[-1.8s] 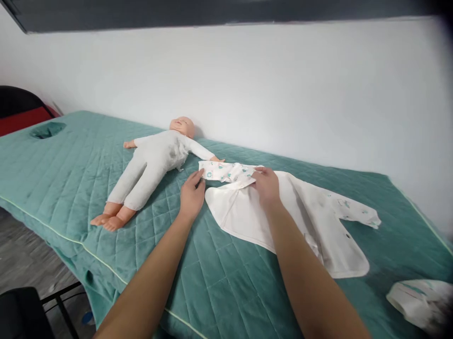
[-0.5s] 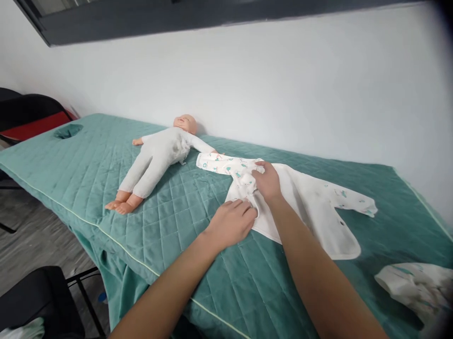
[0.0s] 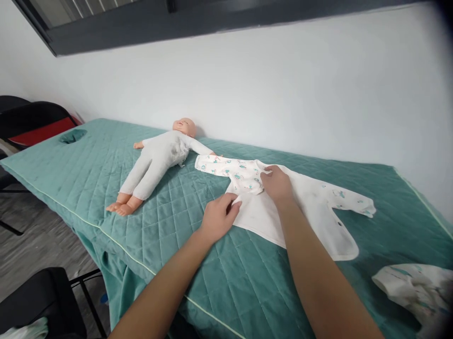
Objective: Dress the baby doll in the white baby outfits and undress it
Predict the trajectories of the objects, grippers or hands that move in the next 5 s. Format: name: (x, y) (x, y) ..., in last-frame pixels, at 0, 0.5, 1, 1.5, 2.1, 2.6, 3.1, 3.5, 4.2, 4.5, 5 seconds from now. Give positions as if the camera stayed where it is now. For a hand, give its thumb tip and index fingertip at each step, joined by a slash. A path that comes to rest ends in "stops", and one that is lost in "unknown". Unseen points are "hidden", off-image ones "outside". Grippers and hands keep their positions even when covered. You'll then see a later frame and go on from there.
white printed baby shirt: (287, 203) (279, 202) (278, 200) (273, 205) (265, 202) (268, 202) (269, 204) (266, 203) stops
left hand: (239, 202)/(237, 204) (206, 189)/(203, 180) (232, 197)/(234, 187) (235, 198)/(237, 184) (234, 191)/(234, 182) (232, 190)/(233, 179) (226, 185)/(227, 183) (233, 179)/(227, 178) (224, 168)/(222, 177) (226, 171)/(224, 176) (229, 175)/(227, 174)
right hand: (263, 174)/(263, 169) (232, 182)/(226, 171) (238, 177)/(240, 167) (293, 167)/(288, 160) (356, 197)/(366, 193) (337, 188)/(340, 180) (324, 187)/(327, 182) (296, 195)/(296, 186) (316, 189)/(316, 187) (319, 189)/(321, 187) (313, 189)/(317, 182)

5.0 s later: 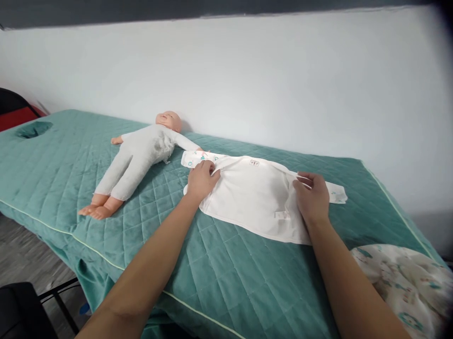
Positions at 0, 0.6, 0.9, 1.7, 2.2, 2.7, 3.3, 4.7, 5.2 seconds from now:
baby doll: (146, 146) (146, 146) (146, 146) (146, 146) (152, 143) (172, 133) (259, 181) (275, 198) (274, 200)
white printed baby shirt: (252, 196) (252, 196) (255, 196) (255, 196) (255, 196) (255, 196) (255, 196) (235, 196) (234, 197)
left hand: (217, 171)/(215, 169) (219, 171)/(217, 168) (217, 167)/(216, 170) (121, 154)/(121, 146) (127, 142)/(137, 147) (144, 136)/(159, 138) (240, 183)/(245, 180) (206, 161)/(207, 161) (211, 161)/(212, 163)
right hand: (296, 182)/(299, 175) (262, 189)/(260, 177) (247, 195)/(251, 182) (202, 147)/(208, 139) (159, 119)/(170, 120) (178, 88)/(194, 89) (264, 144)/(275, 141) (225, 162)/(238, 164) (231, 165)/(242, 165)

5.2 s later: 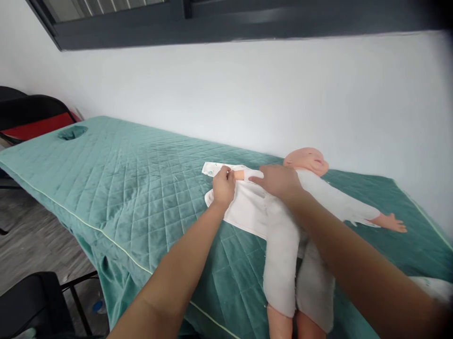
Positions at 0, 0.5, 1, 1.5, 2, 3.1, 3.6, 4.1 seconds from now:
baby doll: (297, 217) (294, 216) (297, 209) (297, 209) (284, 200) (277, 202) (269, 196) (264, 193)
white printed baby shirt: (251, 209) (251, 209) (251, 203) (246, 203) (257, 199) (263, 193) (278, 206) (272, 199)
left hand: (232, 172)/(233, 174) (245, 182)/(248, 183) (236, 173)/(233, 172) (237, 179)/(230, 179) (248, 183)/(247, 185) (303, 205)/(307, 204) (294, 176)/(293, 169) (330, 204)/(332, 202)
right hand: (252, 177)/(263, 177) (252, 176)/(261, 175) (294, 167)/(290, 164) (343, 193)/(333, 200) (320, 190)/(316, 190) (296, 197)/(288, 185) (296, 197)/(289, 185) (297, 215)/(285, 200)

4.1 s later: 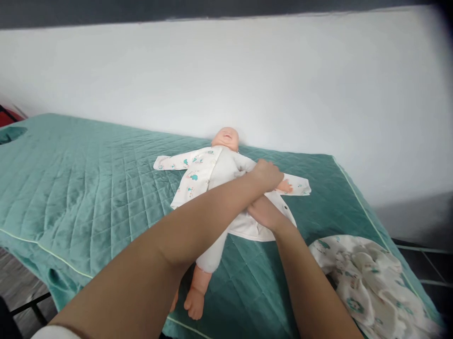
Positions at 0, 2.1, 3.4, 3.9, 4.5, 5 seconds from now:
baby doll: (221, 179) (212, 179) (208, 191) stops
white printed baby shirt: (230, 184) (249, 191) (211, 178) (211, 178) (214, 182) (213, 183)
left hand: (272, 181)/(276, 180) (247, 172)/(250, 163) (178, 187)/(181, 178) (180, 207)/(185, 202) (173, 209)/(170, 214) (176, 213)/(179, 201)
right hand: (237, 195)/(230, 183) (277, 169)/(266, 172) (236, 193)/(229, 190) (220, 207)/(222, 183) (244, 225)/(241, 215) (241, 226)/(239, 213)

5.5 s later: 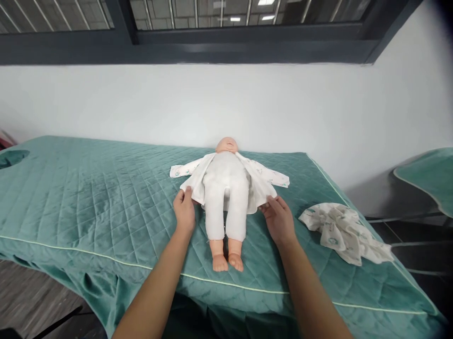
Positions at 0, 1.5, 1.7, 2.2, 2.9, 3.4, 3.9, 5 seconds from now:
baby doll: (226, 184) (226, 184) (226, 184) (228, 181) (228, 171) stops
white printed baby shirt: (226, 175) (228, 179) (228, 179) (228, 175) (231, 158) (190, 176) stops
white printed baby pants: (345, 232) (345, 232) (345, 232) (345, 232) (345, 232) (345, 232) (299, 227) (244, 241)
left hand: (190, 186)/(191, 198) (234, 276)/(239, 263) (238, 281)/(245, 266) (212, 177)/(210, 173) (213, 168)/(211, 166) (203, 204)/(205, 200) (275, 226)/(280, 196) (273, 175)/(270, 182)

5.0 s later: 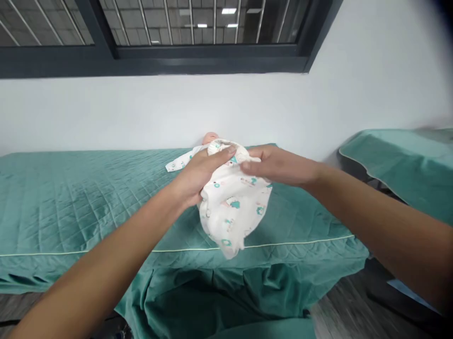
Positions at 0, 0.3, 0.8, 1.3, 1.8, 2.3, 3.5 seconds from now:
white printed baby pants: (232, 196) (237, 198) (232, 206) (216, 199) (216, 217) (217, 224) (206, 191)
left hand: (240, 146)/(242, 154) (240, 163)/(239, 167) (234, 185)/(237, 178) (220, 182)/(227, 180) (220, 197)/(221, 197) (230, 203)/(232, 205) (204, 172)/(203, 173)
right hand: (243, 160)/(236, 172) (246, 144)/(233, 164) (241, 142)/(224, 154) (229, 155)/(215, 159) (225, 201)/(222, 196) (234, 205)/(231, 201) (208, 179)/(210, 173)

